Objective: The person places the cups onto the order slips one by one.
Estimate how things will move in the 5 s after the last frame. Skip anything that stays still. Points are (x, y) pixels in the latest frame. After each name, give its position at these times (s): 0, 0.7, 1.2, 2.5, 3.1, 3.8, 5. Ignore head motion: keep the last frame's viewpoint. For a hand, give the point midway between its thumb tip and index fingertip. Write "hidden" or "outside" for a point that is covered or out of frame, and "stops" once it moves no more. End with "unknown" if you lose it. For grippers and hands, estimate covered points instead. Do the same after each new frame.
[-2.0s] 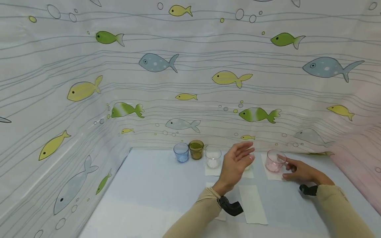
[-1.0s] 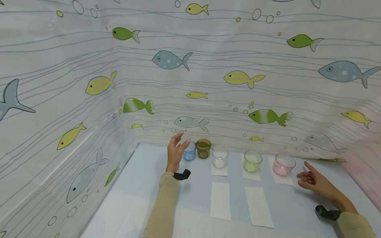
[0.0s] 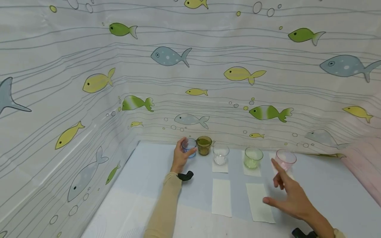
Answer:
blue glass cup: (190, 148) (190, 149) (186, 146) (185, 132) (194, 139) (220, 168) (224, 192)
left hand: (188, 144) (188, 145) (182, 141) (180, 128) (190, 136) (219, 166) (224, 192)
right hand: (265, 181) (227, 196) stops

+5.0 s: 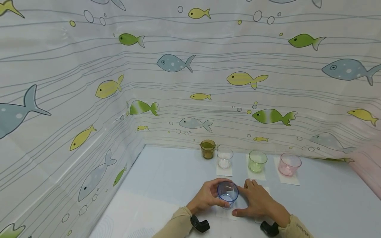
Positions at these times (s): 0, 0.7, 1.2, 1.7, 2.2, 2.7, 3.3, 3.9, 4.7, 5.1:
left hand: (227, 194) (226, 195) (227, 196) (227, 196) (226, 197) (225, 193) (198, 168) (190, 155) (202, 147) (205, 146)
right hand: (230, 201) (229, 201) (238, 196) (262, 199) (264, 205) stops

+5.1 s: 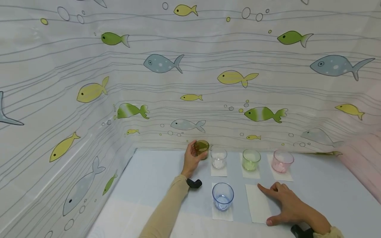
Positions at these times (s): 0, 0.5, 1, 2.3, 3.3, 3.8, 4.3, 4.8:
olive-brown glass cup: (202, 149) (201, 150) (198, 147) (243, 168) (264, 190) (262, 196) stops
left hand: (198, 147) (198, 147) (194, 143) (241, 164) (263, 186) (264, 191) (261, 194) (261, 195)

